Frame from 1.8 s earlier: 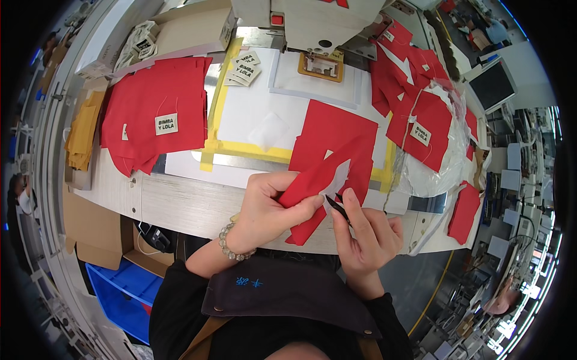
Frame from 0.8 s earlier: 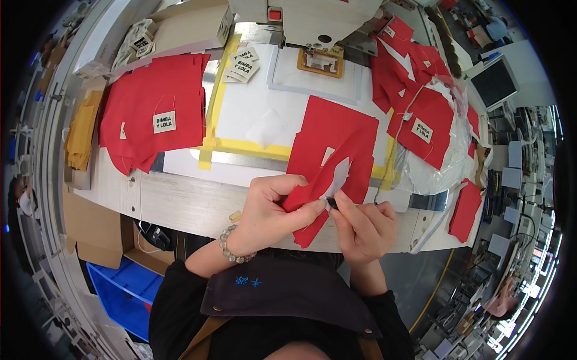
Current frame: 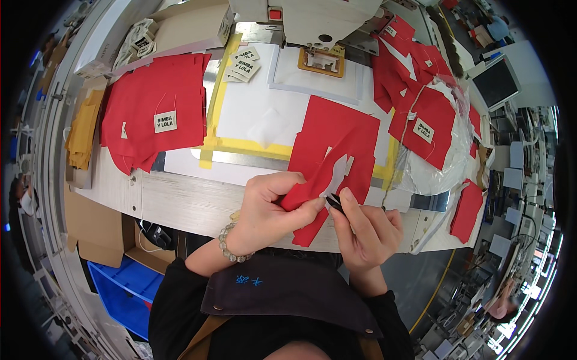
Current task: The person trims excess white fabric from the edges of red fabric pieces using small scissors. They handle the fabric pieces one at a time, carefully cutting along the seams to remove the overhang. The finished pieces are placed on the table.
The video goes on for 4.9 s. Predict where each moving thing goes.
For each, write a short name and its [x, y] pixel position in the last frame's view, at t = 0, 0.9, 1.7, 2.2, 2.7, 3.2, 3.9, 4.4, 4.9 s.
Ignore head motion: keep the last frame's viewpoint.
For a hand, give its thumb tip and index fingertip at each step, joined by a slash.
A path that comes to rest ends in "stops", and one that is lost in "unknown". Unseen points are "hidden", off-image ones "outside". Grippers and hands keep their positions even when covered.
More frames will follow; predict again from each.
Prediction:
red fabric piece: [325, 180] [329, 177] [326, 180] [325, 185] [324, 181] [326, 166] [310, 168] [309, 171] [308, 174]
small black scissors: [336, 203] [334, 200] [339, 204] [333, 205] [378, 185] [389, 167] [337, 198] [338, 200] [343, 204]
white fabric patch: [336, 175] [341, 173] [339, 174] [343, 176] [336, 183] [337, 165] [325, 162] [323, 164] [324, 168]
left hand: [318, 203]/[311, 197] [321, 205]/[311, 200] [319, 204]/[311, 198] [321, 206]/[311, 204] [318, 186]/[323, 172] [319, 192]/[317, 177] [318, 195]/[314, 179] [319, 198]/[317, 178] [322, 205]/[317, 183]
right hand: [335, 210]/[346, 191] [338, 207]/[341, 192] [338, 210]/[348, 192] [333, 212]/[342, 195] [345, 183]/[349, 176] [371, 173]/[393, 151] [336, 202]/[345, 184] [334, 202]/[342, 185] [328, 208]/[335, 189]

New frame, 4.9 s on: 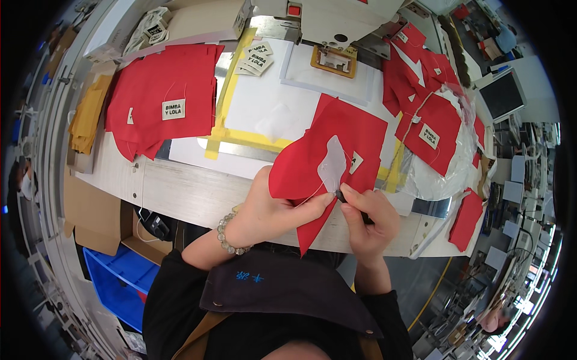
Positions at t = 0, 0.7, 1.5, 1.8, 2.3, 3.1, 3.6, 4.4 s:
red fabric piece: [316, 169] [313, 166] [313, 168] [310, 167] [317, 170] [310, 172] [311, 179] [327, 177]
small black scissors: [348, 202] [347, 202] [342, 200] [336, 195] [363, 200] [340, 199] [335, 204] [380, 175]
white fabric patch: [332, 165] [329, 163] [331, 167] [327, 166] [334, 170] [327, 187] [326, 196] [342, 193]
left hand: [327, 201]/[324, 179] [325, 202]/[323, 178] [325, 203]/[323, 178] [322, 200]/[319, 175] [326, 202]/[326, 172] [316, 207]/[324, 165] [315, 216]/[328, 173] [323, 205]/[336, 161]
right hand: [332, 206]/[341, 186] [341, 205]/[353, 184] [341, 204]/[350, 188] [338, 202]/[345, 188] [344, 199]/[357, 182] [347, 208]/[348, 187] [346, 214]/[342, 193] [361, 183]/[358, 162]

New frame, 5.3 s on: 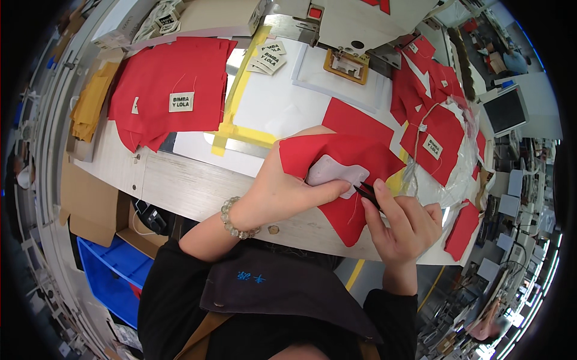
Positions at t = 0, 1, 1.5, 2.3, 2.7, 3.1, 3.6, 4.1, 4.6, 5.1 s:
red fabric piece: [343, 178] [344, 183] [346, 184] [385, 182] [376, 187] [375, 180] [367, 177] [357, 175] [354, 168] [355, 171]
small black scissors: [370, 194] [419, 187] [399, 171] [405, 202] [401, 197] [405, 187] [398, 189] [408, 188] [373, 196] [373, 195]
white fabric patch: [338, 175] [339, 183] [340, 182] [379, 169] [376, 163] [374, 154] [368, 159] [355, 157] [352, 160] [353, 164]
left hand: [343, 188]/[345, 149] [345, 195]/[349, 153] [350, 193]/[355, 143] [361, 186]/[362, 181] [360, 173]/[356, 173] [360, 166]/[357, 168] [355, 168]/[346, 173] [356, 183]/[345, 193] [356, 187]/[352, 194] [358, 194]/[353, 200]
right hand: [368, 202]/[379, 182] [387, 187]/[407, 149] [371, 177]/[368, 162] [377, 188]/[379, 188] [374, 183]/[377, 187] [378, 179]/[377, 180] [373, 182]/[376, 189] [391, 185]/[398, 176] [382, 209]/[384, 195] [386, 214]/[384, 196]

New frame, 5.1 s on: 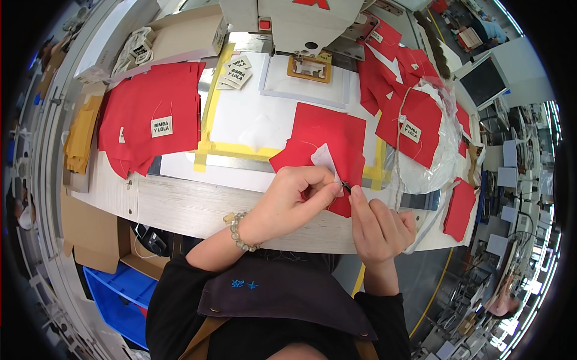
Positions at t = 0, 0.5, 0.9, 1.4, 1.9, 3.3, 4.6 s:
red fabric piece: [326, 166] [332, 173] [342, 160] [342, 169] [340, 171] [331, 153] [335, 150]
small black scissors: [349, 188] [371, 179] [398, 167] [411, 172] [393, 182] [398, 171] [345, 128]
white fabric patch: [325, 161] [326, 163] [328, 166] [313, 173] [324, 181] hidden hidden
cream BIMBA Y LOLA label: hidden hidden hidden hidden hidden [337, 163] [337, 183]
left hand: [334, 189]/[331, 196] [332, 192]/[326, 199] [315, 181]/[310, 189] [293, 173]/[286, 181] [336, 161]/[327, 163] [287, 149]/[299, 126] [325, 199]/[332, 194]
right hand: [367, 204]/[359, 186] [344, 177]/[354, 174] [369, 155]/[374, 168] [389, 159]/[389, 172] [367, 176]/[373, 181] [374, 161]/[373, 147] [334, 131]/[351, 115]

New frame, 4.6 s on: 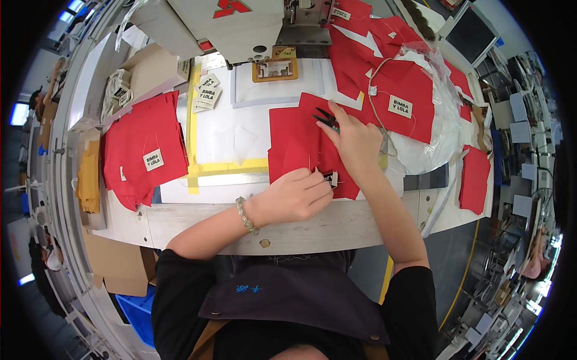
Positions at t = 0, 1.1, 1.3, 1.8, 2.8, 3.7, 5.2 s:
red fabric piece: [323, 146] [320, 150] [320, 150] [322, 147] [327, 144] [326, 134] [329, 130]
small black scissors: [329, 120] [324, 122] [323, 121] [325, 117] [389, 148] stops
cream BIMBA Y LOLA label: [330, 180] [324, 270] [310, 312] [273, 170] [270, 153] stops
left hand: [321, 198]/[325, 193] [315, 268]/[320, 267] [297, 308]/[302, 312] [281, 179]/[283, 158] [309, 183]/[322, 174] [339, 149]/[339, 143] [335, 150]/[336, 147]
right hand: [320, 126]/[333, 105] [315, 129]/[333, 105] [316, 128]/[331, 105] [322, 125]/[332, 102] [353, 195]/[356, 153] [360, 137]/[354, 141] [357, 137]/[353, 144]

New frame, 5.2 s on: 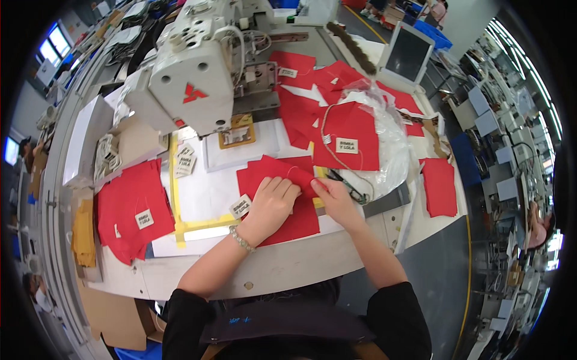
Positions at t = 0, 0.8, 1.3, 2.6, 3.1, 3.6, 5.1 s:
red fabric piece: [287, 180] [280, 179] [282, 183] [287, 181] [284, 182] [285, 182] [283, 196]
left hand: [296, 196]/[295, 193] [279, 326]/[276, 320] [279, 210]/[273, 197] [281, 191]/[280, 187] [271, 206]/[267, 203] [278, 200]/[275, 198] [238, 222]/[240, 213]
right hand: [313, 181]/[312, 188] [312, 188]/[309, 188] [310, 198]/[306, 194] [312, 197]/[307, 193] [312, 198]/[307, 193] [312, 198]/[307, 194] [323, 220]/[305, 219]

